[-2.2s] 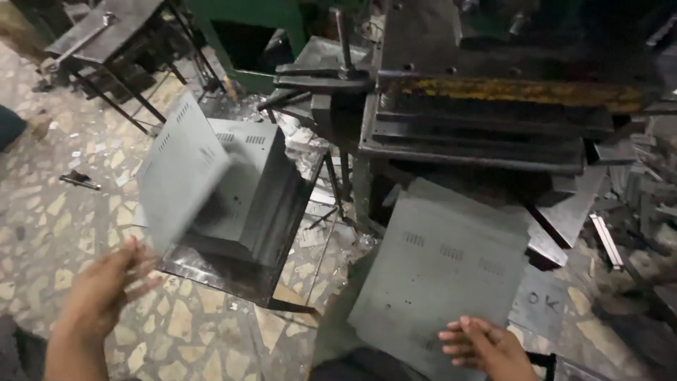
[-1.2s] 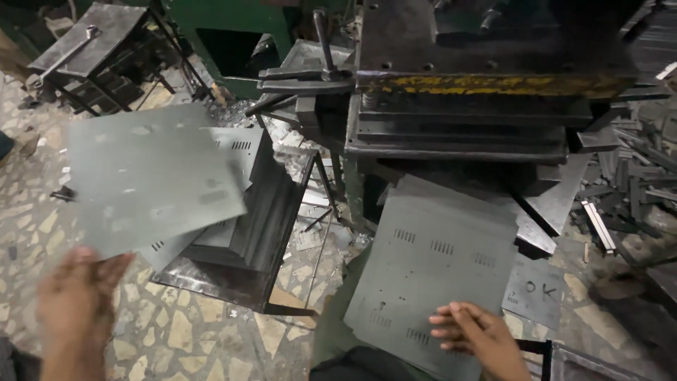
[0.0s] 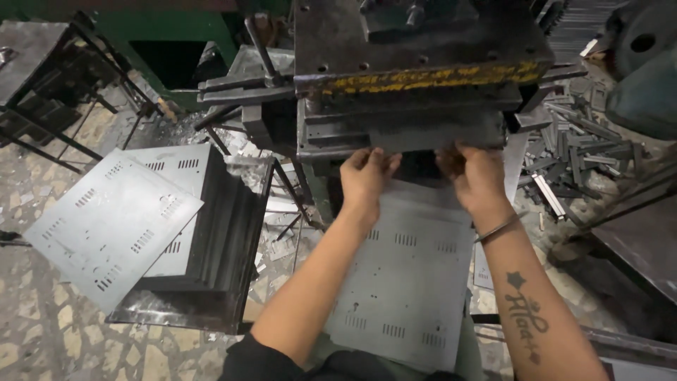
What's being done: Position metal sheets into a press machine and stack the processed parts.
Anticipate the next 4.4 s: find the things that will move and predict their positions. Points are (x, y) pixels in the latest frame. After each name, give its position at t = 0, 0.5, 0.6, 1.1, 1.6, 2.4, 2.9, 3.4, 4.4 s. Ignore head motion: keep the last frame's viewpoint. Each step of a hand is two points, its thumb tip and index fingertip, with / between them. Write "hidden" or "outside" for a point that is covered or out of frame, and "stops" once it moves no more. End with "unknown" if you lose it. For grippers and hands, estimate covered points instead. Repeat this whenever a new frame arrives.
gray slotted metal sheet: (434, 133) (392, 135) (391, 136) (391, 138) (400, 144) (403, 277) stops
gray slotted metal sheet: (113, 228) (113, 228) (113, 228) (113, 228) (113, 228) (264, 223) (421, 145) (441, 130) (391, 136)
left hand: (376, 151)/(375, 151) (333, 153)/(336, 152) (331, 152)/(332, 152) (329, 151)/(332, 152) (286, 171)/(270, 158) (196, 259)/(204, 268) (369, 158)/(360, 165) (385, 148)/(383, 150) (57, 195)/(59, 221)
right hand: (455, 141)/(453, 143) (417, 144)/(422, 148) (417, 144)/(417, 147) (416, 143)/(418, 148) (409, 148)/(410, 155) (387, 333)/(374, 317) (441, 156)/(436, 165) (458, 135)/(455, 141) (407, 147)/(403, 147)

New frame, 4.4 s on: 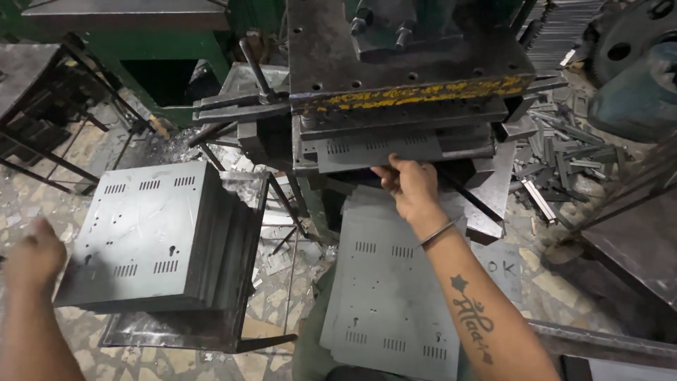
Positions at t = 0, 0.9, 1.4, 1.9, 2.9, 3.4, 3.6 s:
gray slotted metal sheet: (379, 150) (384, 159) (397, 288) (381, 285) stops
gray slotted metal sheet: (135, 233) (133, 278) (136, 266) (134, 270) (106, 274) (119, 263) (125, 264)
left hand: (42, 220)/(43, 247) (106, 334)/(130, 345) (82, 349)/(92, 355) (70, 344)/(90, 347) (55, 356)/(61, 356) (33, 301)/outside (71, 245)/(45, 246)
right hand: (395, 160)/(391, 160) (401, 176)/(396, 177) (450, 372)/(433, 375) (429, 349)/(413, 352) (396, 335)/(384, 340) (403, 324)/(392, 328) (407, 317)/(397, 320)

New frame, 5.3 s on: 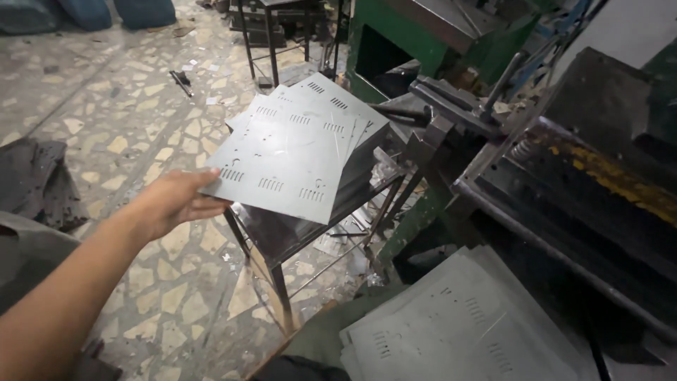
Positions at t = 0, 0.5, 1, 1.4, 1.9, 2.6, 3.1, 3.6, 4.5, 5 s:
gray slotted metal sheet: (286, 157) (294, 140) (362, 209) (580, 285) (617, 275) (592, 256) (593, 253) (596, 252) (538, 332) outside
left hand: (214, 167)/(208, 182) (228, 159)/(227, 167) (281, 241)/(287, 243) (503, 261)/(495, 264) (549, 244)/(523, 239) (521, 225)/(509, 222) (516, 222)/(507, 220) (515, 221)/(510, 221) (441, 328)/(446, 318) (455, 318)/(446, 294)

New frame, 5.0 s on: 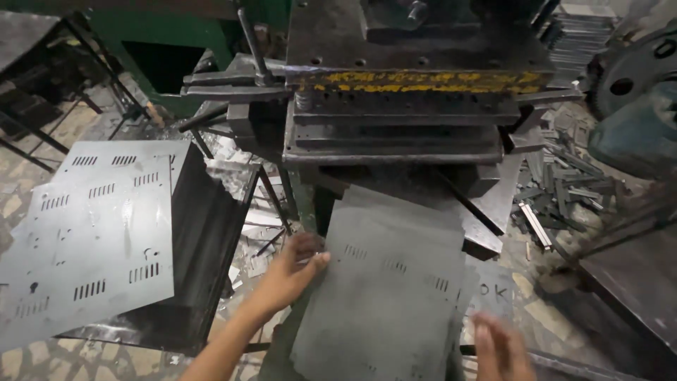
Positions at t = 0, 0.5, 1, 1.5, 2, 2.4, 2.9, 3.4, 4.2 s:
gray slotted metal sheet: (383, 302) (377, 288) (369, 297) stops
gray slotted metal sheet: (93, 243) (93, 243) (93, 243) (51, 275) (246, 214) (391, 163) (399, 143) (365, 145) (366, 141)
stack of gray metal sheets: (383, 288) (378, 275) (368, 280) stops
left hand: (324, 261)/(315, 245) (336, 258)/(326, 248) (303, 237)/(282, 208) outside (168, 278)/(188, 267) (332, 186)/(340, 186) (339, 156)/(340, 159) (303, 156)/(312, 157) (305, 155)/(313, 156)
right hand: (472, 337)/(474, 326) (443, 271)/(428, 286) (496, 266)/(493, 261) (459, 285)/(447, 275) (354, 311)/(342, 293) (433, 182)/(427, 190) (430, 148)/(429, 153) (396, 149)/(394, 157) (397, 148)/(397, 156)

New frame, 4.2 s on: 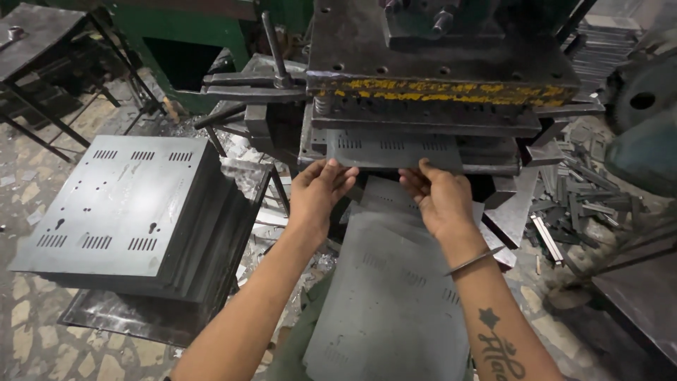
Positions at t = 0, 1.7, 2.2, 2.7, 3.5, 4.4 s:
gray slotted metal sheet: (394, 150) (342, 298) stops
gray slotted metal sheet: (116, 203) (140, 196) (123, 221) (209, 214) (422, 155) (392, 157)
left hand: (331, 161)/(339, 162) (84, 162)/(76, 171) (69, 271)/(14, 285) (155, 293)/(166, 272) (362, 162)/(362, 164) (324, 168)/(331, 171)

